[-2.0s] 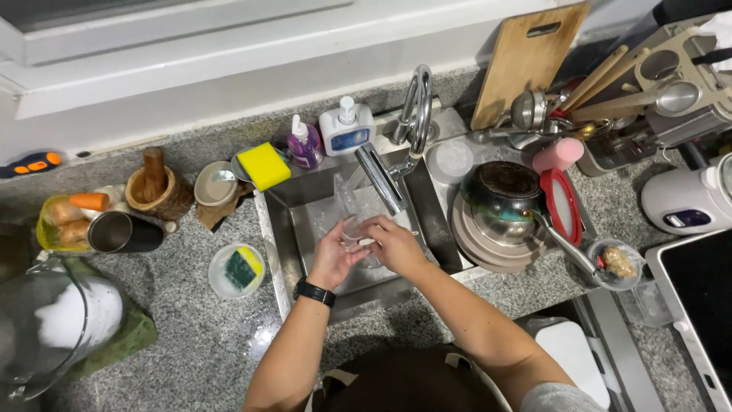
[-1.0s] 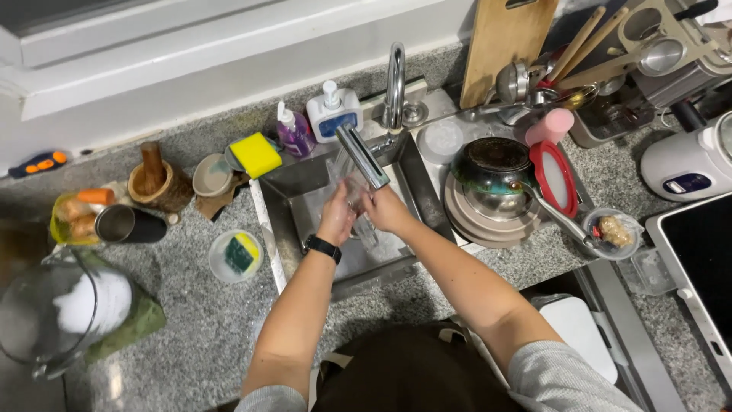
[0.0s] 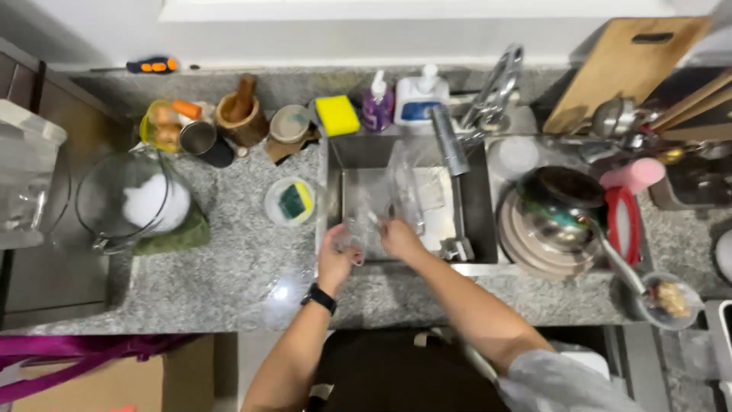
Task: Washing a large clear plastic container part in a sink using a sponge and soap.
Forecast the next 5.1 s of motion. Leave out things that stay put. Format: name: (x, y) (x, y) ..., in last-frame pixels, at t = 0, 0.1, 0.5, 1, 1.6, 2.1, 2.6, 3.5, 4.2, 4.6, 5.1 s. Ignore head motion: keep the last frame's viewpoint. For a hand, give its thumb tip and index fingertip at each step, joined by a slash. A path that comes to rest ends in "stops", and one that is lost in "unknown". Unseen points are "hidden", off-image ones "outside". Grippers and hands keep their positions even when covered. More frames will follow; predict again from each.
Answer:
large clear plastic container lid: (404, 185) (404, 185) (404, 185) (404, 185) (404, 185) (404, 185) (411, 188) (375, 197) (396, 191) (402, 180) (403, 173)
small clear plastic cup-shaped part: (353, 240) (351, 249) (349, 261) (340, 256) (362, 219) (295, 260) stops
white toothbrush: (376, 219) (369, 210) (354, 195) (431, 218) (441, 190) hidden hidden (403, 194) (420, 188) stops
left hand: (356, 249)/(342, 225) (355, 254)/(343, 231) (348, 265)/(341, 241) (340, 264)/(337, 239) (361, 223)/(348, 205) (301, 255)/(281, 259) (430, 201)/(411, 195) (388, 195)/(384, 207) (398, 192)/(390, 197) (385, 179)/(379, 181) (383, 173)/(377, 175)
right hand: (383, 236)/(383, 236) (373, 219)/(366, 208) (356, 204)/(354, 196) (436, 229)/(436, 221) (441, 200)/(444, 189) (441, 183)/(445, 190) (448, 180)/(453, 177) (416, 203)/(414, 203) (439, 193)/(442, 195) (433, 165)/(433, 161) (434, 163)/(424, 168)

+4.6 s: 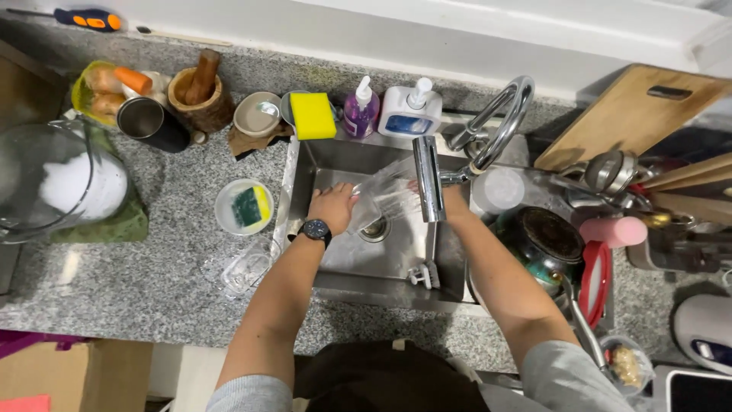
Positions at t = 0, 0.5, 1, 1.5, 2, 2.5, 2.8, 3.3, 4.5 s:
large clear plastic container lid: (377, 195) (379, 187) (377, 190) (365, 207) (357, 205) (353, 204) (350, 200) (358, 210) (368, 217)
left hand: (357, 196)/(350, 195) (355, 190)/(349, 188) (362, 189)/(355, 188) (358, 210)/(353, 214) (366, 214)/(357, 216) (362, 213)/(351, 213) (361, 211)/(351, 213) (370, 209)/(358, 215) (371, 199)/(365, 211)
right hand: (411, 189)/(413, 183) (415, 180)/(403, 182) (431, 177)/(417, 179) (416, 204)/(422, 202) (425, 195)/(427, 189) (430, 197)/(438, 194) (439, 195)/(444, 195) (439, 218)/(437, 210) (412, 193)/(416, 188)

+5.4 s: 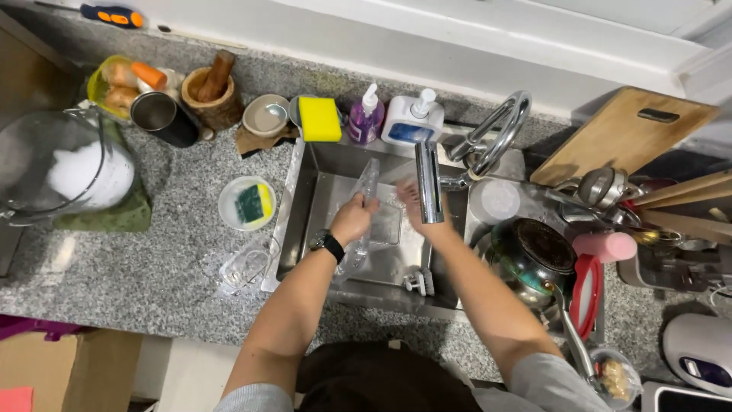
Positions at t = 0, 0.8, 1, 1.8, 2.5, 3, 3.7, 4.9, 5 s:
large clear plastic container lid: (364, 215) (365, 218) (365, 214) (365, 219) (364, 217) (344, 190) (353, 186) (357, 201) (353, 202)
left hand: (383, 197)/(372, 208) (376, 195)/(364, 201) (375, 195)/(363, 204) (372, 226)/(360, 223) (372, 226)/(359, 218) (368, 203)/(353, 195) (369, 202)/(355, 189) (369, 204)/(355, 202) (365, 205)/(350, 203)
right hand: (399, 192)/(404, 201) (400, 194)/(395, 198) (399, 199)/(403, 202) (412, 216)/(412, 214) (421, 222)/(425, 217) (409, 201)/(413, 205) (389, 186)/(399, 195) (387, 205)/(382, 208) (378, 224)/(382, 222)

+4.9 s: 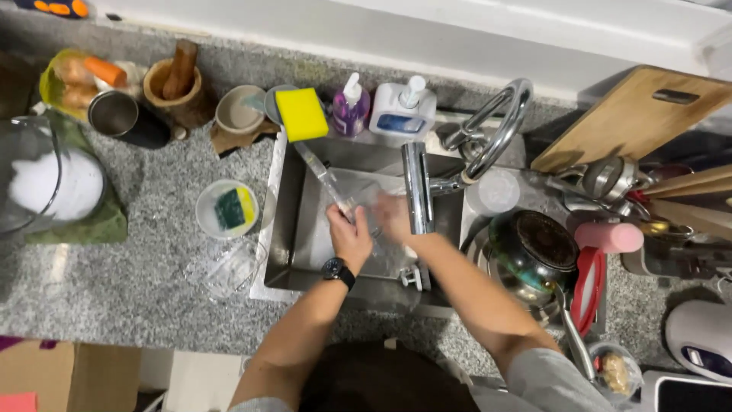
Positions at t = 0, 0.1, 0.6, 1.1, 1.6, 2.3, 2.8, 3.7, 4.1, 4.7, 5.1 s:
large clear plastic container lid: (347, 206) (343, 208) (346, 221) (351, 209) (344, 207) (348, 236) (360, 235) (375, 222) (371, 220) (352, 206) (363, 222)
white toothbrush: hidden (373, 226) (451, 230) (445, 239) (449, 247) (373, 210) hidden hidden hidden hidden hidden
left hand: (360, 210)/(345, 207) (355, 211)/(340, 209) (338, 201)/(327, 212) (324, 216)/(330, 223) (315, 220)/(324, 221) (343, 258)/(325, 231) (336, 226)/(326, 233) (343, 212)/(339, 216) (337, 214)/(333, 217) (325, 219)/(323, 225) (331, 223)/(326, 229)
right hand: (380, 207)/(375, 210) (372, 227)/(375, 225) (436, 224)/(436, 221) (454, 241)/(452, 241) (451, 250)/(450, 247) (381, 243)/(380, 229) (420, 230)/(414, 225) (437, 219)/(434, 218) (433, 214)/(432, 210) (403, 240)/(396, 238) (423, 232)/(421, 233)

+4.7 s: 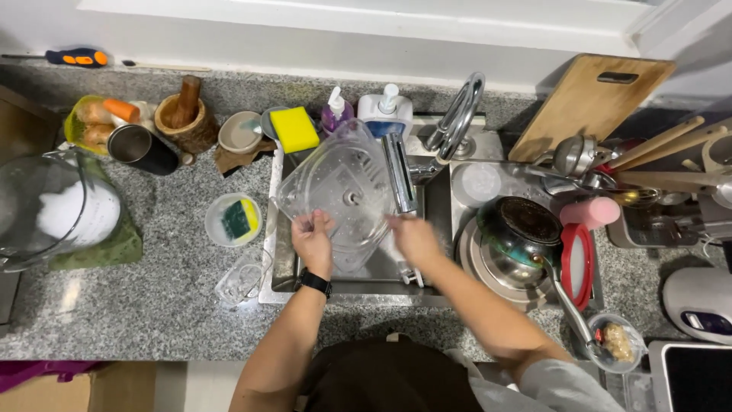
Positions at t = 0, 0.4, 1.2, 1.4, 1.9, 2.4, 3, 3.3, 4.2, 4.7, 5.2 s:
large clear plastic container lid: (341, 197) (352, 210) (348, 227) (349, 226) (358, 230) (363, 233) (353, 226) (345, 223) (328, 199) (327, 198) (334, 196)
white toothbrush: hidden hidden hidden hidden hidden hidden hidden hidden hidden (389, 230) (371, 245)
left hand: (317, 210)/(316, 216) (323, 213)/(320, 220) (311, 223)/(307, 232) (312, 222)/(308, 231) (324, 221)/(318, 229) (330, 221)/(324, 228) (318, 220)/(313, 225) (313, 222)/(308, 227) (301, 216)/(302, 222) (298, 211)/(297, 219) (300, 208)/(301, 218)
right hand: (392, 226)/(386, 226) (409, 215)/(407, 216) (416, 201)/(411, 186) (416, 192)/(412, 189) (375, 188)/(374, 173) (397, 157)/(378, 170) (416, 194)/(418, 195) (406, 195)/(408, 199) (387, 270)/(383, 267) (414, 235)/(409, 238) (388, 247)/(386, 245)

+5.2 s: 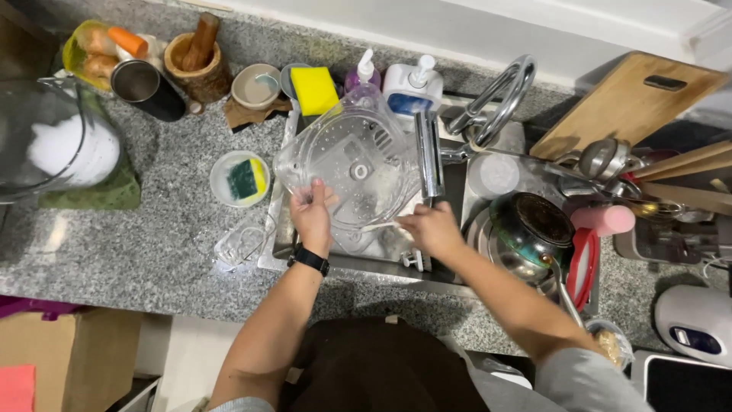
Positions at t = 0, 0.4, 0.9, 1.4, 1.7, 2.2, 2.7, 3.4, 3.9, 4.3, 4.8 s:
large clear plastic container lid: (352, 171) (357, 170) (359, 174) (355, 176) (352, 186) (352, 190) (345, 181) (348, 184) (340, 184) (335, 189) (347, 175)
white toothbrush: (383, 225) (333, 217) (336, 209) (405, 218) (406, 215) (409, 206) (413, 197) (412, 197) (411, 197) (409, 202) (391, 214)
left hand: (316, 178)/(314, 188) (303, 188)/(319, 189) (317, 188)/(317, 180) (297, 183)/(313, 187) (292, 191)/(308, 196) (290, 195)/(305, 201) (283, 190)/(296, 195) (286, 191)/(299, 195) (274, 197)/(286, 200) (279, 199)/(286, 198) (302, 202)/(311, 206)
right hand: (401, 230)/(398, 228) (345, 237)/(344, 236) (346, 232)/(347, 233) (429, 220)/(424, 216) (422, 198)/(424, 195) (404, 188)/(415, 179) (423, 208)/(423, 208) (425, 196)/(429, 200) (416, 207)/(418, 208) (414, 213)/(421, 219) (394, 223)/(395, 226)

